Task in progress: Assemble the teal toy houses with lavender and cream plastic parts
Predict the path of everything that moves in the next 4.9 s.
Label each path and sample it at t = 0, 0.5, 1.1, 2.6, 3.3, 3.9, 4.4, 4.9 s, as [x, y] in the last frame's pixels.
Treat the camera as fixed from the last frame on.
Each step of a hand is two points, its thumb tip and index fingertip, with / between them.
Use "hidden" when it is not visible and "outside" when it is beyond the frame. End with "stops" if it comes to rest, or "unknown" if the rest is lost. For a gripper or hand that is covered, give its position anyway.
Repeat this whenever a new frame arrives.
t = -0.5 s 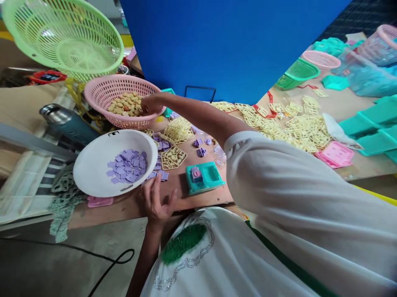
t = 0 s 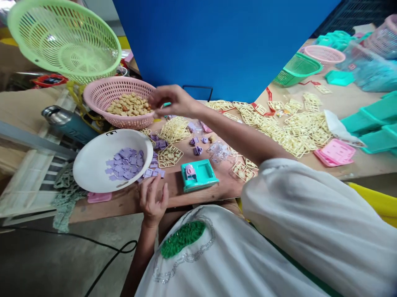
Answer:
teal toy house: [198, 175] [198, 175] [198, 175] [204, 175] [214, 181] [207, 173] stops
small tan toy figure: [151, 105] [204, 169] [216, 172] [206, 168] hidden hidden hidden hidden
clear plastic window piece: hidden hidden hidden [217, 151] [229, 154] [219, 165] stops
left hand: [165, 184]/[161, 174] [179, 184]/[179, 175] [213, 178]/[208, 164] [206, 167]/[207, 168] [229, 154]/[223, 154] [210, 180]/[213, 162] stops
right hand: [152, 117]/[150, 107] [206, 182]/[205, 173] [215, 178]/[215, 171] [214, 156]/[217, 150] [237, 152]/[232, 151] [217, 162]/[219, 166] [215, 164]/[217, 166] [216, 165]/[220, 167]

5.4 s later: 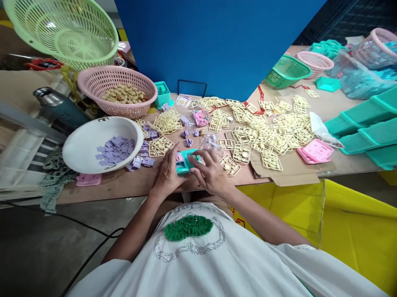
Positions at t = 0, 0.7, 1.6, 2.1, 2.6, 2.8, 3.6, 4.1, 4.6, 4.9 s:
small sticker sheet: [184, 101] [184, 101] [184, 101] [184, 101] [184, 101] [184, 101] [183, 99] [188, 87] [192, 158] [195, 156]
left hand: [194, 171]/[181, 143] [192, 172]/[180, 145] [189, 177]/[175, 153] unknown
right hand: [194, 167]/[186, 157] [195, 159]/[193, 147] [200, 172]/[196, 168] [240, 123]/[236, 125] [211, 127]/[216, 118] [209, 111]/[210, 107] [183, 100]/[186, 97] [188, 86]/[191, 89] [200, 156]/[198, 159] [198, 154]/[198, 158]

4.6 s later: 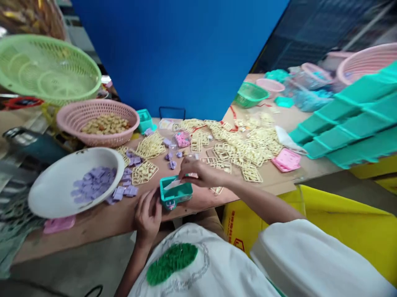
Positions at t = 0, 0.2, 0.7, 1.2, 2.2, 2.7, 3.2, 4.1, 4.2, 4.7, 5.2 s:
cream plastic parts frame: hidden hidden hidden hidden hidden [225, 168] [225, 184] [211, 200] [209, 200] [210, 190] [210, 196]
cream plastic parts frame: hidden hidden hidden hidden hidden [212, 161] [212, 161] [212, 161] [213, 161] [227, 178] [216, 194]
left hand: [158, 198]/[158, 188] [158, 197]/[158, 189] [158, 198]/[159, 189] [159, 198]/[159, 188] [163, 182]/[164, 177] [151, 202]/[151, 195] [218, 188]/[229, 193] [205, 190]/[214, 184] [202, 189]/[212, 183] [199, 181]/[212, 175] [201, 182]/[211, 176]
right hand: [181, 181]/[180, 183] [181, 178]/[181, 181] [178, 179]/[178, 173] [236, 124]/[241, 122] [179, 180]/[176, 180] [227, 161]/[228, 159] [234, 189]/[225, 184] [216, 166]/[210, 161] [215, 163]/[212, 164] [229, 188]/[221, 175] [222, 200]/[210, 180]

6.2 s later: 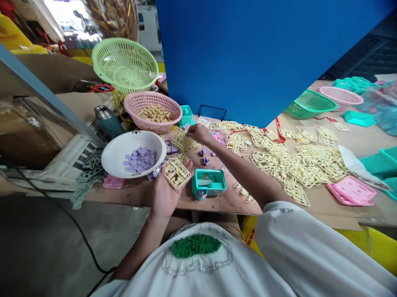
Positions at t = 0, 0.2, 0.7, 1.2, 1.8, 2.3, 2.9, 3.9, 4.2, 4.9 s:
teal toy house: [209, 182] [209, 182] [209, 182] [209, 182] [207, 183] [208, 181] [212, 180] [219, 189] stops
cream plastic parts frame: [177, 173] [178, 173] [181, 164] [195, 152] [207, 179] [206, 180] [212, 179] [213, 180] [213, 180] hidden
cream plastic parts frame: [177, 171] [179, 170] [182, 162] [198, 152] [207, 178] [206, 178] [213, 178] [212, 179] [212, 179] hidden
cream hexagonal parts frame: [184, 139] [187, 139] [180, 157] [198, 147] [207, 176] [206, 182] [212, 181] [212, 182] [212, 182] hidden
pink toy roof: [353, 190] [353, 190] [353, 190] [353, 190] [353, 190] [353, 190] [353, 190] [353, 182] [369, 180] [234, 168]
left hand: [164, 164]/[175, 156] [162, 164]/[175, 154] [172, 153]/[176, 144] [200, 159]/[185, 142] [209, 191]/[198, 170] [207, 188]/[197, 169] [207, 189]/[198, 169] [204, 186]/[199, 173] [204, 188]/[200, 178] [223, 171]/[220, 159]
right hand: [187, 135]/[187, 135] [192, 131]/[191, 131] [206, 143]/[207, 142] [205, 164]/[205, 162] [212, 177]/[210, 177] [211, 178]/[209, 180] [224, 185]/[215, 180] [349, 186]/[349, 187] [353, 177]/[348, 183] [243, 186]/[235, 178]

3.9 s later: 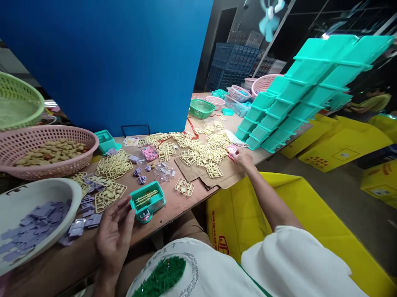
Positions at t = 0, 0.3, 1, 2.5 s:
teal toy house: [148, 200] [148, 200] [148, 200] [144, 216]
pink toy roof: [233, 150] [236, 147] [146, 183] [138, 206]
left hand: [133, 210]/[126, 200] [132, 213]/[127, 204] [136, 189]/[139, 176] unknown
right hand: [233, 153]/[234, 154] [231, 148]/[231, 152] [159, 192]/[157, 187] [143, 214]/[133, 193]

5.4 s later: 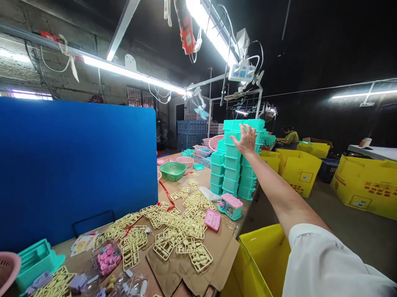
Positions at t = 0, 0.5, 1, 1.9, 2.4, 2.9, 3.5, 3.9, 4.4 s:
teal toy house: [233, 139] [231, 138] [191, 179] outside outside outside outside outside outside
right hand: [232, 136]/[239, 126] [234, 136]/[233, 134] [202, 186]/[202, 186] outside outside unknown

